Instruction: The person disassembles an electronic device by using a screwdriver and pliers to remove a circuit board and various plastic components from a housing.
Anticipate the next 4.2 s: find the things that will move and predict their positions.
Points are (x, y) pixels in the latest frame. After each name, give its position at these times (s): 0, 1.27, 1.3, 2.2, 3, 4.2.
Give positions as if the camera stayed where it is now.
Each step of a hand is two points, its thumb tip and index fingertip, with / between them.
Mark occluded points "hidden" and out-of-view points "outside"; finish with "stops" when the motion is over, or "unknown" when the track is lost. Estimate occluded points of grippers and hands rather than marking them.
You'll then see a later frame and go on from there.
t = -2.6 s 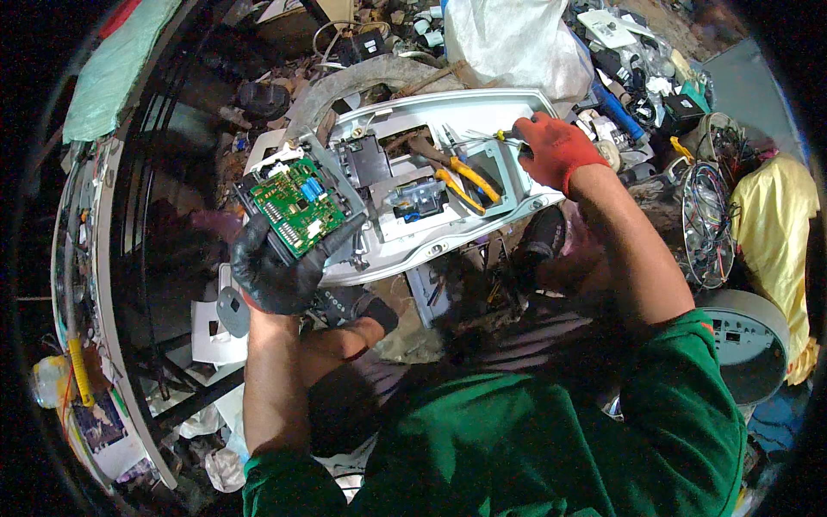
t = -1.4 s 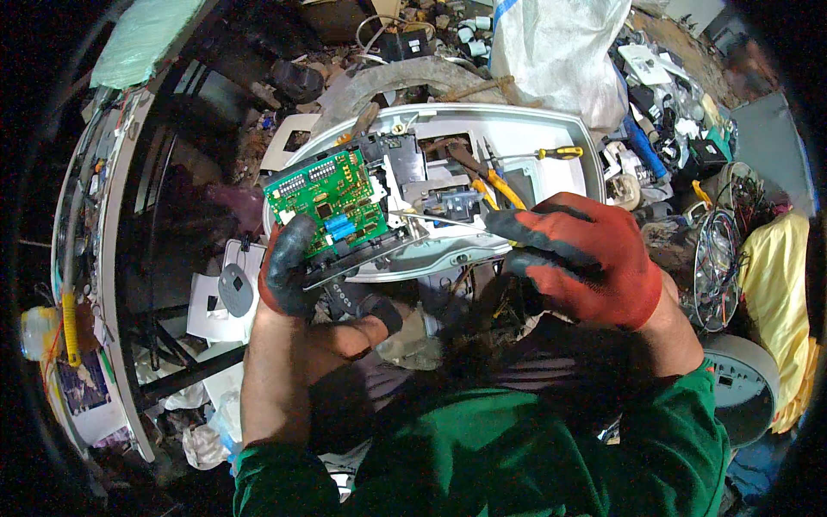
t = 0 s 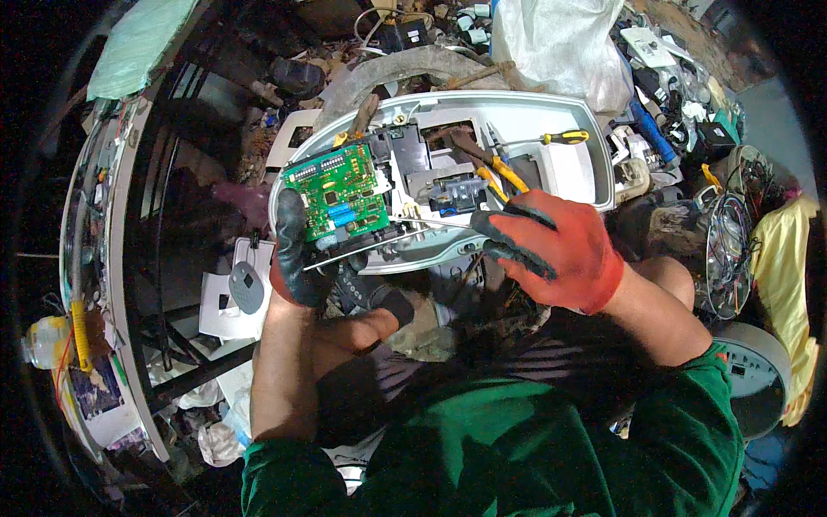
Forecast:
black plastic drive mechanism with white lever: (346, 211) (353, 215) (350, 211) (294, 181) (327, 171) (361, 193)
green circuit board: (336, 195) (345, 202) (343, 197) (299, 155) (340, 153) hidden
screwdriver with black and yellow handle: (470, 227) (473, 232) (471, 232) (409, 197) hidden hidden
left hand: (273, 195)/(333, 174) (215, 256)/(279, 148) (211, 256)/(273, 148) (317, 222)/(327, 156) (356, 189)/(320, 158) (340, 203)/(342, 166)
right hand: (512, 264)/(495, 221) (495, 243)/(473, 220) (494, 241)/(470, 222) (444, 248)/(437, 198) (431, 244)/(408, 206) (505, 162)/(517, 125)

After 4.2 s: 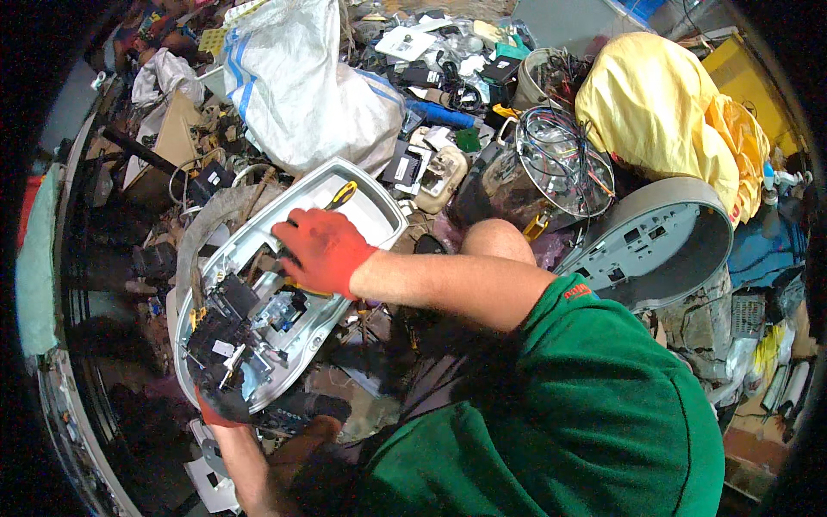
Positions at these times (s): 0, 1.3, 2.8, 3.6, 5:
black plastic drive mechanism with white lever: (225, 349) (158, 304) (183, 261) (187, 283) (176, 292)
left hand: (214, 366)/(203, 337) (160, 328)/(163, 289) (201, 312)/(168, 258) (179, 342)/(164, 288) (198, 371)/(160, 290)
right hand: (290, 266)/(279, 232) (463, 146)/(481, 142) (243, 275)/(226, 226) (245, 284)/(223, 248) (245, 323)/(219, 286)

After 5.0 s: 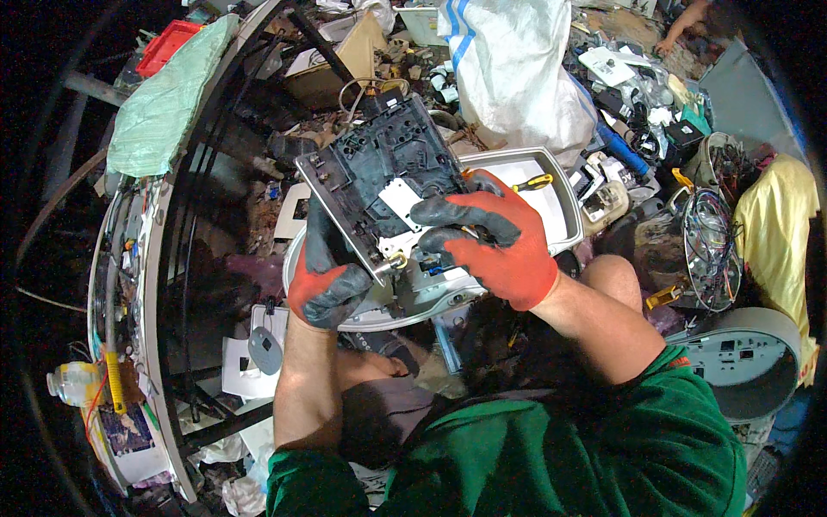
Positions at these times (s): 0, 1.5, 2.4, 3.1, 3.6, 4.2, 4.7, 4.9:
black plastic drive mechanism with white lever: (381, 187) (427, 198) (386, 203) (312, 187) (307, 200) (301, 209) (306, 204) (311, 198)
screwdriver with yellow and black striped handle: (527, 185) (527, 185) (527, 185) (524, 186) (521, 187) (529, 175) (395, 285) (398, 285)
left hand: (374, 274)/(344, 175) (379, 218)/(375, 192) (328, 195)/(387, 173) (294, 208)/(301, 171) (283, 217)/(289, 192) (279, 226)/(283, 194) (283, 215)/(292, 180) (289, 213)/(298, 177)
right hand: (444, 253)/(438, 206) (465, 185)/(456, 175) (431, 234)/(416, 204) (507, 153)/(503, 129) (547, 196)/(533, 175) (535, 187)/(537, 170) (433, 312)/(408, 268) (432, 311)/(410, 264)

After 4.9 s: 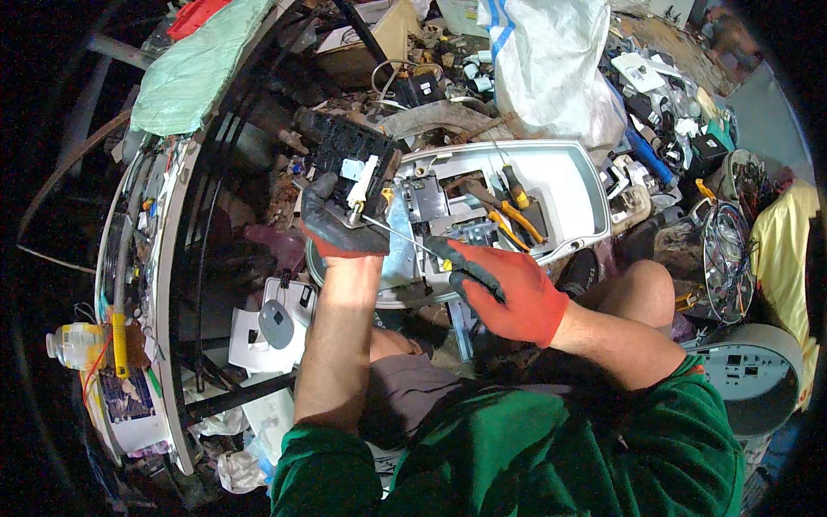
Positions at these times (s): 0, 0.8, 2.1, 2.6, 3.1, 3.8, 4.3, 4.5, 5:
black plastic drive mechanism with white lever: (350, 165) (338, 166) (336, 173) (341, 173) (307, 177) (303, 177) (327, 169) (360, 161) (343, 163)
screwdriver with yellow and black striped handle: (437, 258) (551, 172) (567, 204) stops
large rusty pliers with yellow handles: (503, 215) (503, 215) (503, 215) (496, 207) (502, 194) (511, 177) (407, 204) (419, 220) (446, 225)
left hand: (326, 178)/(338, 144) (310, 175)/(321, 166) (307, 189)/(313, 180) (308, 191)/(319, 174) (277, 189)/(289, 161) (273, 192)/(286, 171) (305, 174)/(316, 143) (326, 175)/(341, 138) (306, 171)/(323, 142)
right hand: (468, 288)/(450, 239) (551, 184)/(549, 151) (534, 230)/(531, 184) (514, 234)/(516, 199) (528, 209)/(518, 195) (529, 185)/(538, 185) (464, 264)/(448, 225) (449, 267)/(444, 201) (457, 264)/(445, 219)

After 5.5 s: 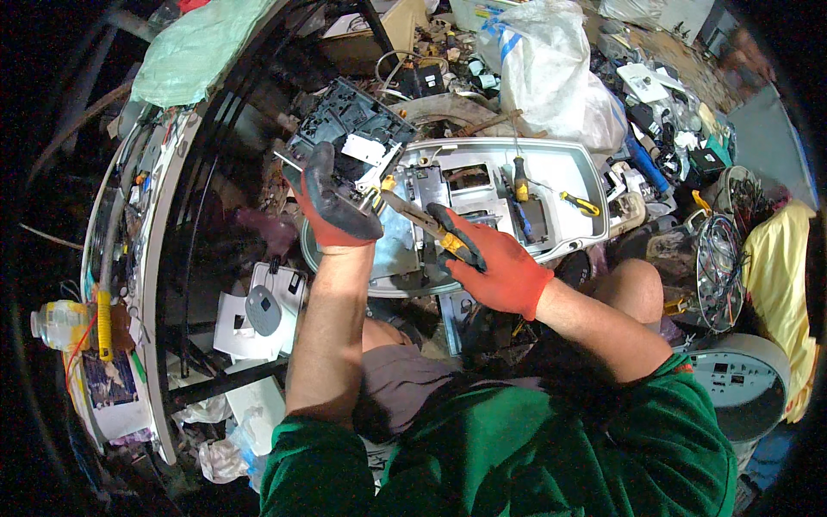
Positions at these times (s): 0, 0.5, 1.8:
left hand: (314, 156)/(322, 135) (317, 151)/(320, 132) (294, 148)/(341, 111)

